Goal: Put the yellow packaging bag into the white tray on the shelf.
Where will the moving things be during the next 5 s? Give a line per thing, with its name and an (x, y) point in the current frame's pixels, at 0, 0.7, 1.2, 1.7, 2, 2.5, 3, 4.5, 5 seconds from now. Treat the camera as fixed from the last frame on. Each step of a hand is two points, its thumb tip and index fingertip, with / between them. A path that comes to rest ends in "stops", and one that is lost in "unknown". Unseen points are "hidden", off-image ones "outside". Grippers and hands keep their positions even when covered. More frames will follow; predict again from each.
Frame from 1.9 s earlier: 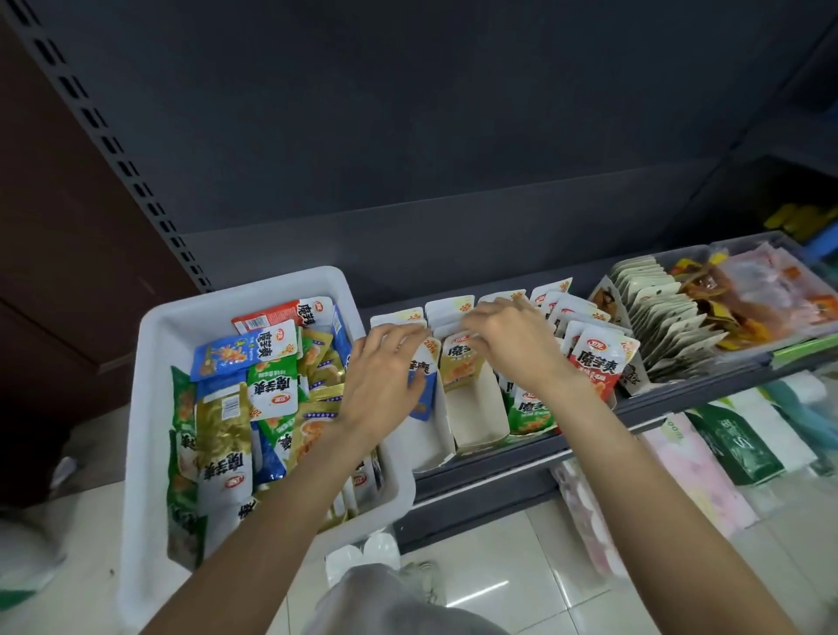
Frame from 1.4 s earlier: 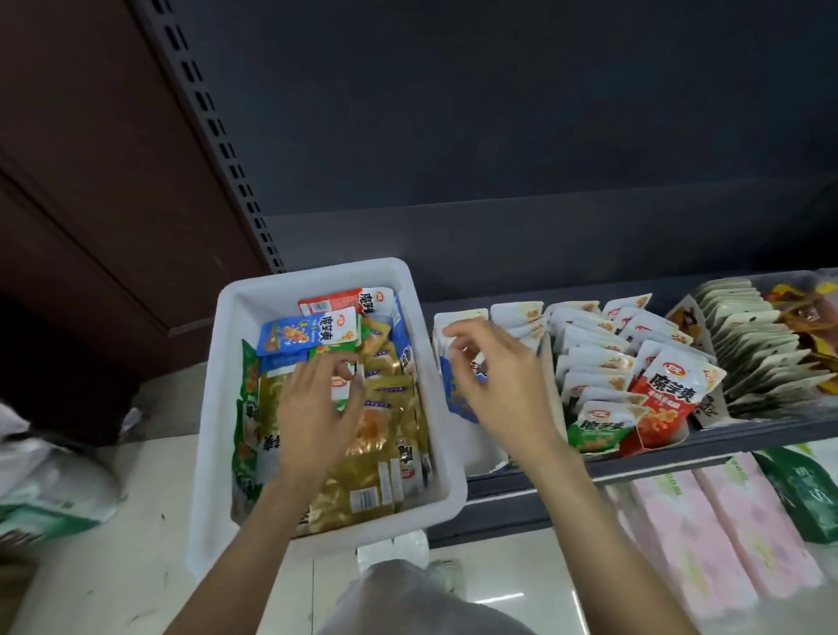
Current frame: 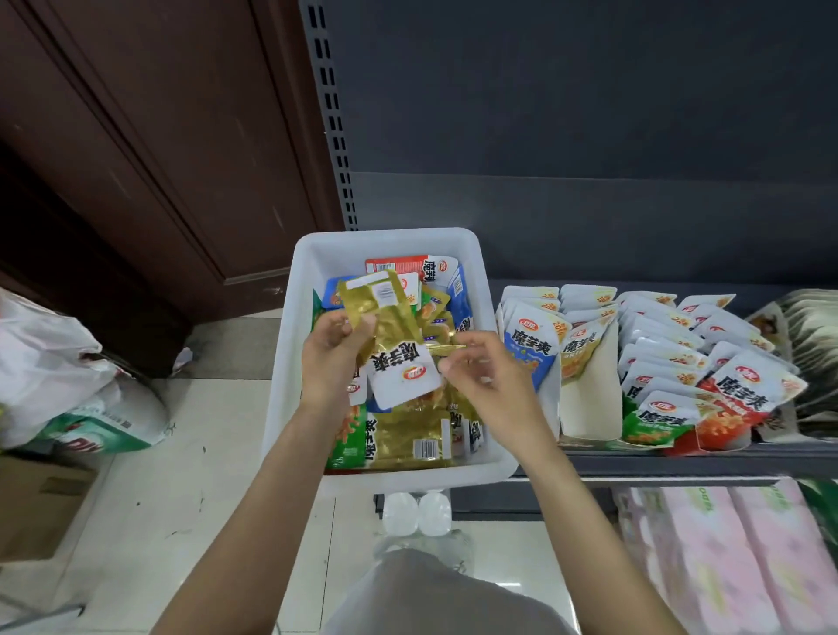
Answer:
yellow snack packet: (389, 338) (604, 330) (668, 351) (591, 359) (590, 355) (586, 348) (586, 348) hidden hidden
yellow snack packet: (438, 382) (438, 382) (438, 382) (438, 382) (425, 394) (407, 409) (451, 347) (594, 359) (587, 358)
left hand: (375, 318)/(367, 318) (504, 285)/(527, 279) (613, 367)/(603, 352) (569, 332)/(573, 324) (488, 314)/(487, 309) (409, 426)/(404, 388) (415, 335)/(445, 356) (589, 339)/(592, 330) (401, 395)/(404, 370)
right hand: (437, 363)/(448, 335) (674, 348)/(656, 341) (733, 353)/(722, 336) (620, 344)/(600, 338) (580, 336)/(564, 328) (426, 442)/(415, 384) (471, 365)/(470, 361) (620, 334)/(615, 326) (442, 381)/(432, 370)

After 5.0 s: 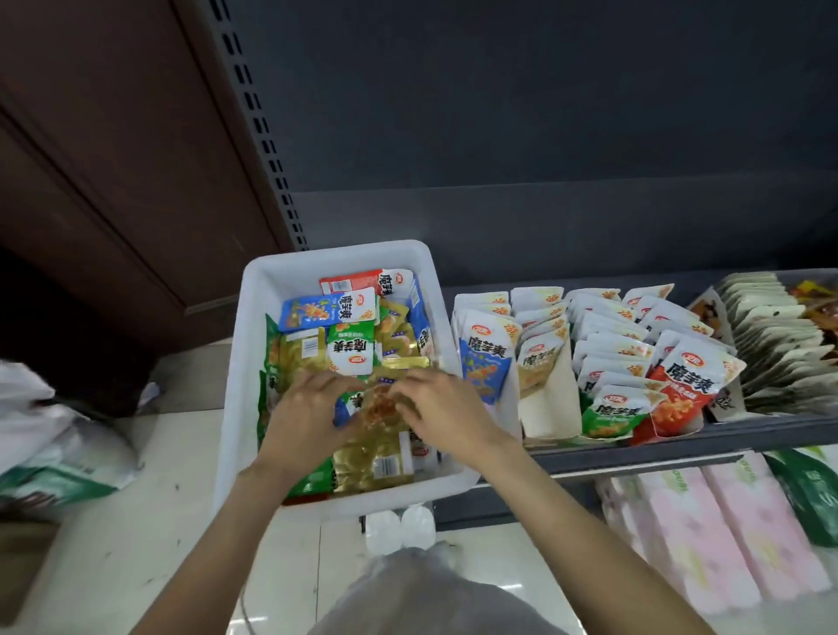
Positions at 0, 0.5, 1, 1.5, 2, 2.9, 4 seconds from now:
yellow snack packet: (372, 461) (370, 420) (390, 353) (571, 352) (550, 361) (534, 368) (534, 368)
yellow snack packet: (380, 408) (380, 408) (380, 408) (380, 408) (380, 408) (372, 413) (445, 367)
left hand: (358, 416)/(359, 389) (338, 392)/(356, 420) (397, 380)/(396, 363) (541, 362)/(537, 352) (520, 359)/(516, 355) (384, 446)/(368, 396) (396, 347)/(408, 339)
right hand: (395, 398)/(386, 387) (398, 382)/(395, 386) (430, 406)/(429, 383) (594, 325)/(596, 315) (557, 328)/(561, 324) (392, 392)/(391, 365) (489, 396)/(502, 374)

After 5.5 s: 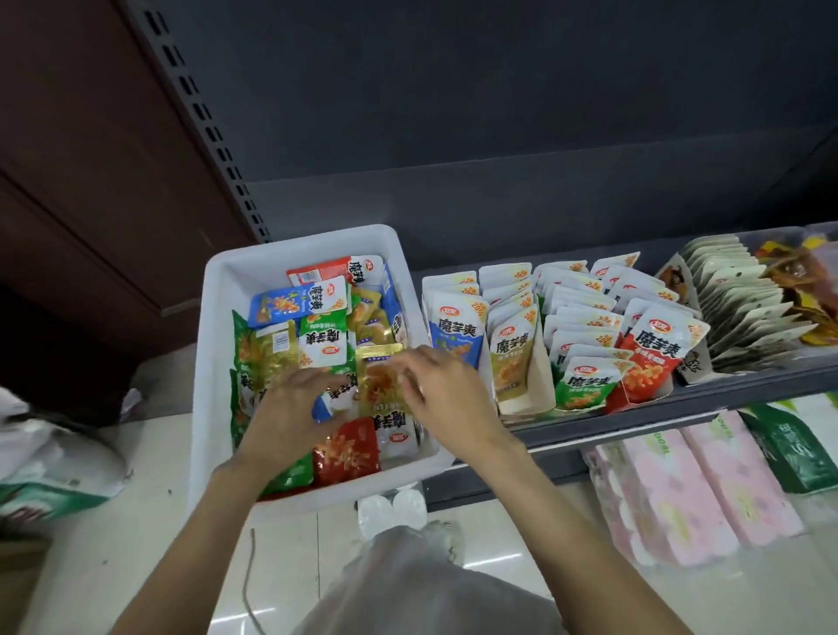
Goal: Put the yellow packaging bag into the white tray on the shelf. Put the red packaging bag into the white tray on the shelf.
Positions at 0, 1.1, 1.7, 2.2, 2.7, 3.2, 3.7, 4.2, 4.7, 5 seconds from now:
yellow snack packet: (385, 399) (363, 351) (458, 361) (515, 363) (509, 352) stops
red snack packet: (347, 449) (347, 449) (347, 449) (347, 449) (347, 449) (338, 443) (340, 365) (489, 390) (819, 369) (668, 357)
left hand: (347, 411)/(345, 378) (312, 337)/(317, 325) (429, 325)/(434, 320) (513, 326)/(523, 320) (405, 346)/(412, 330) (333, 430)/(335, 393) (306, 351)/(311, 337) (482, 369)/(489, 368) (660, 364)/(662, 332) (601, 371)/(605, 345)
right hand: (405, 372)/(390, 357) (402, 349)/(403, 342) (491, 381)/(502, 350) (510, 377)/(536, 336) (486, 374)/(486, 337) (354, 409)/(352, 403) (407, 371)/(404, 366) (521, 419)/(545, 371) outside (701, 332)/(698, 331)

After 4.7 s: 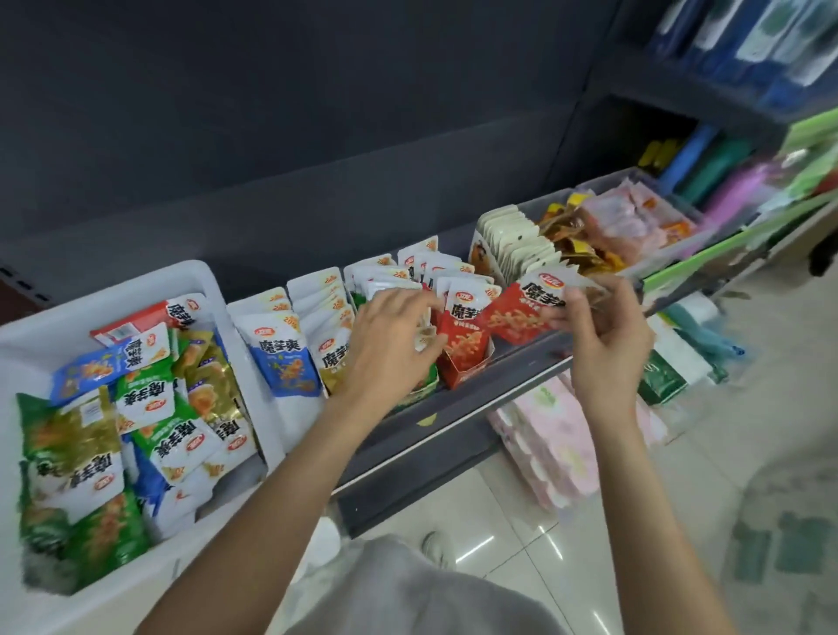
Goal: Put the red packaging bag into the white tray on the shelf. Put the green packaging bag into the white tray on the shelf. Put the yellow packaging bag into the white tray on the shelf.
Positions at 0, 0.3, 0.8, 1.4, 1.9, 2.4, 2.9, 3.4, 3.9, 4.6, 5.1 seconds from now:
red snack packet: (537, 304) (473, 322) (465, 328) (474, 319) stops
green snack packet: (177, 441) (177, 441) (177, 441) (177, 441) (177, 441) (142, 423) (257, 383) (406, 356) (404, 362) (389, 366) (389, 366)
yellow snack packet: (220, 416) (220, 416) (220, 416) (220, 416) (220, 416) (220, 416) (220, 416) (220, 416) (220, 416) (220, 416) (200, 430)
left hand: (447, 331)/(442, 302) (416, 350)/(414, 326) (397, 337)/(391, 315) (302, 347)/(306, 336) (146, 465)/(121, 425) (138, 439)/(96, 383) (236, 403)/(234, 391) (385, 364)/(389, 344) (390, 366)/(388, 352) (345, 356)/(349, 342) (164, 469)/(144, 434)
right hand: (573, 282)/(577, 287) (488, 294)/(488, 293) (477, 307)/(472, 288) (399, 333)/(383, 316) (195, 431)/(196, 401) (155, 419)/(153, 404) (277, 365)/(271, 330) (438, 330)/(427, 312) (432, 339)/(417, 327) (426, 339)/(439, 320) (187, 422)/(180, 401)

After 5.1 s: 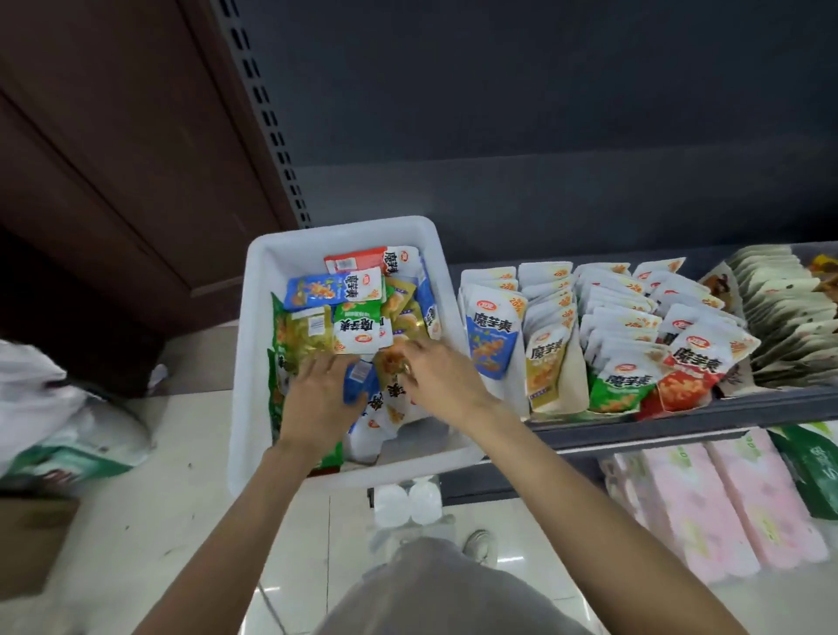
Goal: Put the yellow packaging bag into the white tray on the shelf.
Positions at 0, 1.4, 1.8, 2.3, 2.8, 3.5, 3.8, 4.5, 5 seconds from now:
yellow snack packet: (397, 373) (562, 364) (560, 368) (538, 356) (538, 356) (538, 356) hidden hidden hidden
yellow snack packet: hidden (413, 348) (409, 341) (404, 333) (395, 338) (469, 341) (550, 330) (547, 366) (541, 363)
left hand: (363, 396)/(353, 360) (535, 366)/(531, 356) (473, 327)/(471, 327) (367, 377)/(354, 337) (386, 344)/(380, 307) (464, 339)/(468, 338) (532, 343)/(517, 348) (533, 333)/(529, 321) (347, 369)/(303, 325)
right hand: (400, 364)/(394, 344) (582, 331)/(573, 325) (563, 321)/(558, 307) (406, 368)/(405, 339) (431, 311)/(435, 314) (528, 302)/(523, 307) (594, 295)/(604, 298) (569, 323)/(560, 308) (362, 352)/(349, 315)

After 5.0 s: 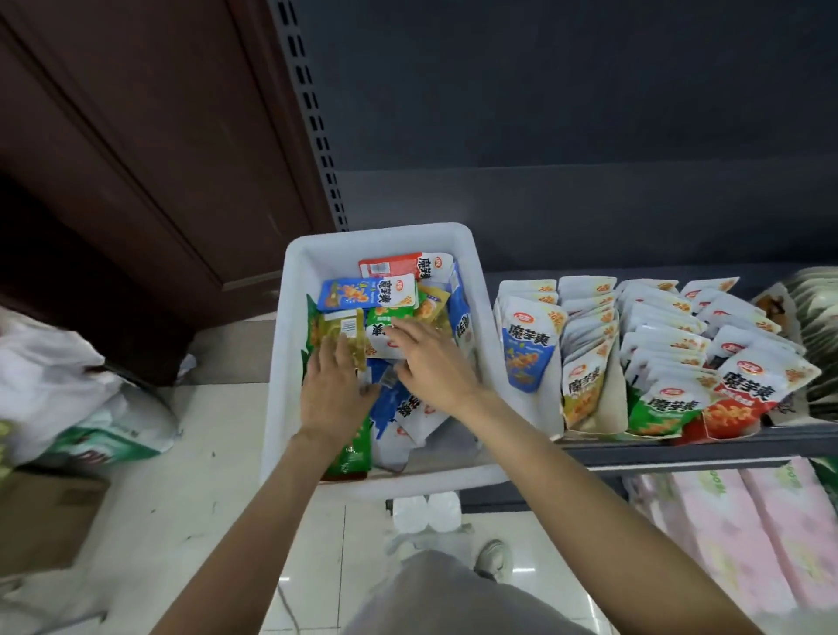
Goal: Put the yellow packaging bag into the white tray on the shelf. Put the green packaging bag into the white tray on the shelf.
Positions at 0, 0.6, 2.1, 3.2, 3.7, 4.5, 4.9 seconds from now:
yellow snack packet: (340, 333) (393, 355) (598, 369) (587, 387) (587, 387) hidden hidden
green snack packet: (385, 333) (385, 333) (385, 333) (380, 331) (409, 312) (722, 392) (689, 406)
left hand: (380, 375)/(338, 328) (362, 355)/(367, 330) (595, 363)/(590, 339) (392, 364)/(367, 320) (406, 356)/(375, 293) (680, 399)/(672, 388) (657, 397)/(652, 377)
right hand: (396, 359)/(385, 321) (409, 344)/(410, 284) (575, 399)/(606, 358) (392, 356)/(378, 307) (438, 296)/(432, 286) (801, 356)/(792, 354) (758, 378)/(744, 375)

